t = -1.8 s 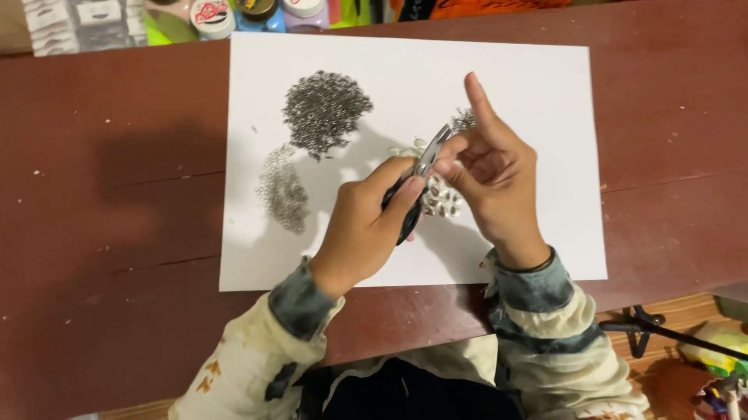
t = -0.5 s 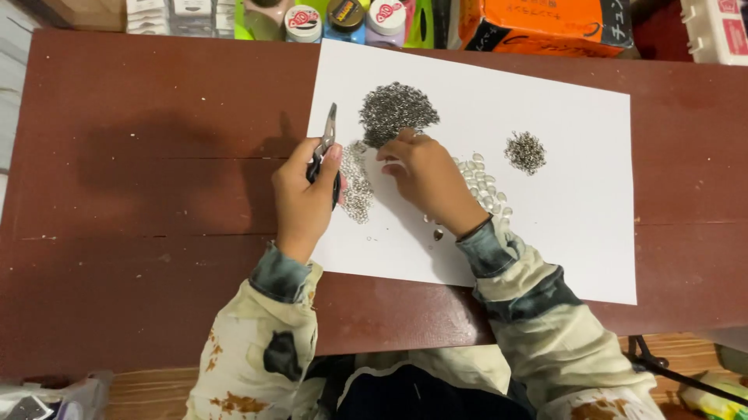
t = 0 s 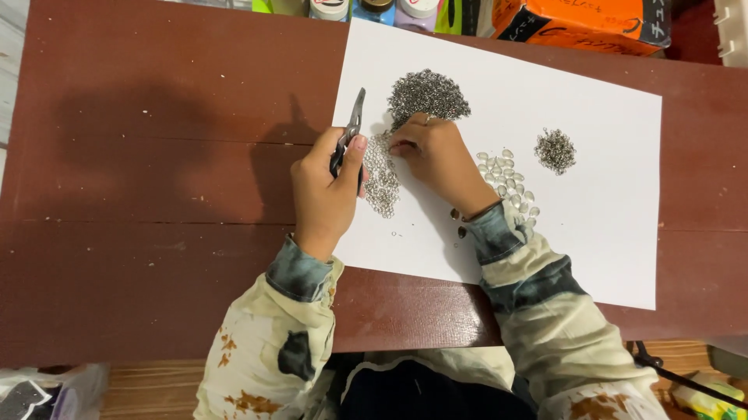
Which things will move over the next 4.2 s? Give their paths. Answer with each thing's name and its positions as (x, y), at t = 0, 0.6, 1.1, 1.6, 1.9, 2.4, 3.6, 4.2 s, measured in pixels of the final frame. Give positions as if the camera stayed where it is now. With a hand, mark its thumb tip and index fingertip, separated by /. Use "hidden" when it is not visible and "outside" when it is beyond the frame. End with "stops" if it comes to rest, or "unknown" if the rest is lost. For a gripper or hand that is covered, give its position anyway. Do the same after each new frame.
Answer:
black-handled bent-nose pliers: (349, 134) (347, 136) (400, 178) (412, 187) (412, 188) (414, 187) (395, 180) (392, 178)
tiny silver jump ring: hidden hidden (433, 145) (440, 150) (440, 151) (440, 148) (410, 145) (409, 142)
left hand: (358, 138)/(364, 146) (355, 139)/(360, 152) (399, 182)/(411, 175) (409, 195)/(417, 184) (408, 194)/(415, 185) (410, 196)/(418, 197) (391, 180)/(404, 189) (389, 179)/(402, 188)
right hand: (395, 148)/(391, 146) (394, 150)/(392, 148) (438, 140)/(438, 146) (441, 148)/(441, 154) (442, 150)/(441, 155) (442, 150)/(440, 156) (434, 144)/(432, 147) (433, 134)/(438, 140)

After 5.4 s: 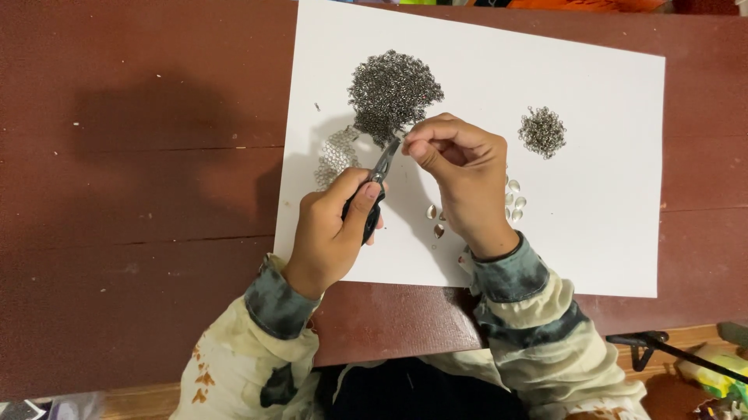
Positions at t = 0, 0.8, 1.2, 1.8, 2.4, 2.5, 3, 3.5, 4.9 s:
black-handled bent-nose pliers: (375, 181) (381, 185) (376, 186) (382, 196) (377, 202) (377, 200) (376, 189) (378, 189) (379, 196)
tiny silver jump ring: (400, 139) (409, 142) (413, 148) (411, 156) (409, 160) (407, 158) (414, 164) stops
small dark metal clasp: (404, 140) (412, 140) (413, 150) (412, 155) hidden hidden hidden hidden hidden
left hand: (369, 184)/(385, 195) (374, 190)/(392, 198) (372, 191)/(390, 201) (378, 198)/(393, 218) (372, 201)/(385, 227) (372, 198)/(385, 224) (372, 203)/(374, 187) (374, 203)/(374, 187) (373, 205)/(370, 216)
right hand: (404, 142)/(409, 136) (410, 142)/(418, 123) (415, 146)/(425, 117) (412, 150)/(420, 115) (406, 153)/(418, 110) (405, 152)/(418, 103) (412, 156)/(425, 86) (413, 157)/(425, 80) (415, 157)/(429, 75)

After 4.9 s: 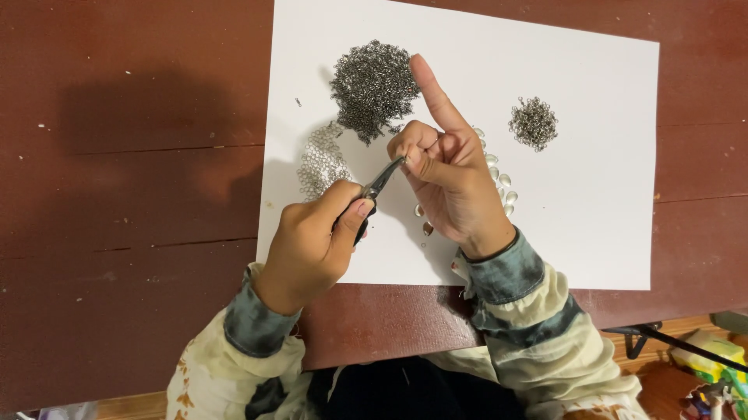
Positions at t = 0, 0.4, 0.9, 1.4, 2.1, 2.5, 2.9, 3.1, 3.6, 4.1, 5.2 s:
black-handled bent-nose pliers: (367, 196) (368, 196) (368, 198) (361, 188) (367, 195) (367, 196) (358, 181) (348, 176) (349, 172) (348, 167) (349, 164)
small dark metal clasp: hidden hidden hidden (402, 150) (394, 146) (390, 143) (385, 141) (371, 132) (373, 127) hidden hidden
left hand: (361, 206)/(359, 217) (362, 207)/(358, 220) (361, 209)/(355, 221) (355, 201)/(352, 206) (362, 206)/(358, 215) (362, 206)/(356, 216) (355, 195)/(356, 199) (342, 189)/(344, 193) (345, 183)/(349, 184) stops
right hand: (403, 156)/(417, 67) (402, 159)/(420, 64) (398, 160)/(420, 62) (401, 154)/(427, 62) (398, 153)/(420, 61) (396, 155)/(418, 61) (399, 153)/(425, 62) (399, 145)/(406, 86) (440, 149)/(432, 159) (432, 245)/(441, 239) (424, 241)/(421, 244)

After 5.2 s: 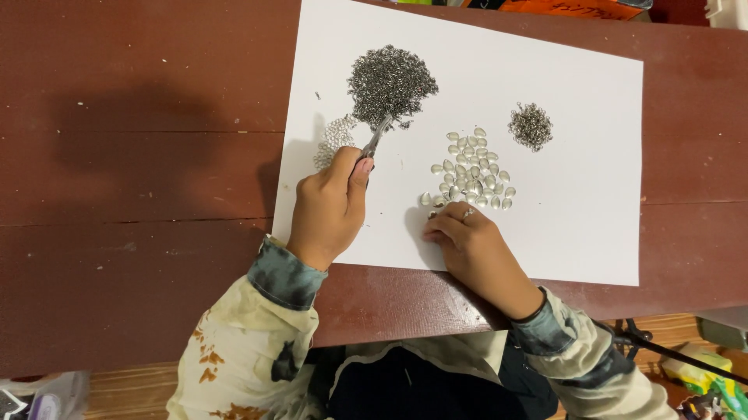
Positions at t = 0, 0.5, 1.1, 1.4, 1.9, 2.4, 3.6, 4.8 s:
black-handled bent-nose pliers: (367, 154) (366, 152) (363, 152) (367, 158) (387, 179) (393, 183) stops
small dark metal clasp: hidden hidden hidden hidden (414, 144) (419, 147) (420, 158) (421, 156)
tiny silver jump ring: hidden hidden hidden hidden (423, 141) (421, 148) stops
left hand: (363, 165)/(365, 172) (362, 163)/(363, 170) (360, 164)/(361, 171) (364, 166)/(364, 175) (384, 185)/(388, 195) (387, 188)/(393, 200) (391, 195)/(393, 207) (391, 196)/(392, 197)
right hand: (430, 231)/(428, 233) (423, 231)/(433, 234) (424, 231)/(429, 233) (428, 222)/(421, 221) (424, 142)/(433, 123) (419, 151)/(433, 125) (416, 159)/(427, 139) (414, 155)/(414, 151)

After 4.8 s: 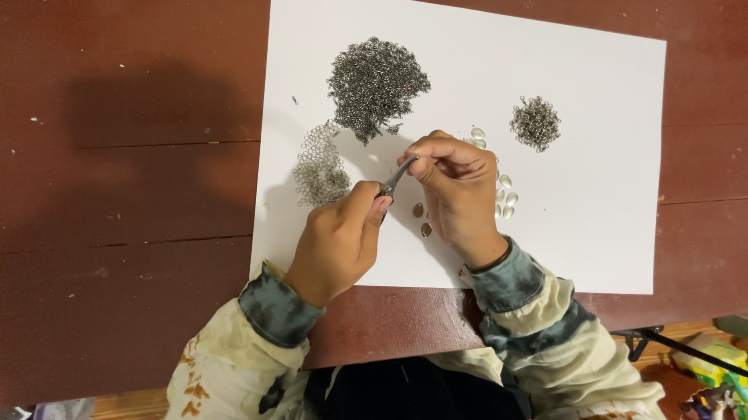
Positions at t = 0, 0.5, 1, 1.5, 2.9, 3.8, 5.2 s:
tiny silver jump ring: (417, 156) (416, 152) (419, 154) (420, 154) (425, 165) (430, 168) (432, 169)
left hand: (384, 202)/(385, 202) (377, 200)/(385, 213) (377, 197)/(387, 212) (380, 200)/(392, 219) (386, 206)/(377, 228) (385, 209)/(378, 213) (386, 211)/(384, 211)
right hand: (409, 156)/(409, 151) (418, 152)/(419, 146) (420, 155)/(432, 142) (423, 155)/(432, 135) (422, 163)/(443, 86) (428, 168)/(452, 81) (433, 167)/(465, 79)

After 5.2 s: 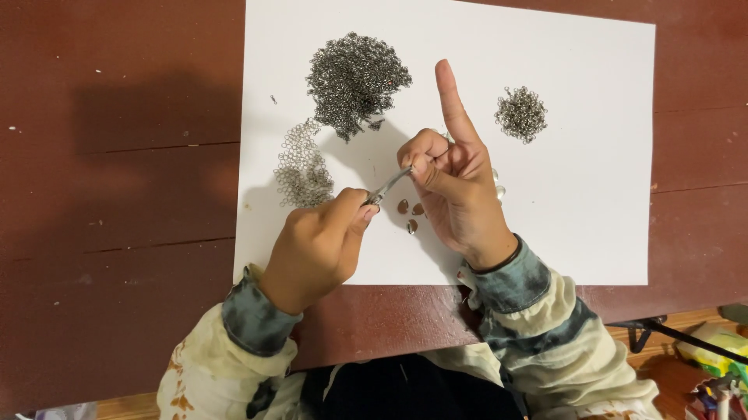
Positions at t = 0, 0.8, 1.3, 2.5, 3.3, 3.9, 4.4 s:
black-handled bent-nose pliers: (372, 199) (370, 203) (365, 198) (462, 97) (284, 128) (291, 130) (366, 171)
left hand: (367, 212)/(366, 213) (364, 214)/(358, 226) (360, 212)/(361, 210) (486, 111)/(482, 92) (300, 131)/(307, 137) (299, 133)/(313, 143) (371, 176)/(383, 170)
right hand: (410, 167)/(443, 73) (404, 167)/(443, 71) (407, 170)/(440, 76) (535, 137)/(555, 108) (344, 240)/(339, 237) (356, 222)/(345, 219) (415, 140)/(419, 119)

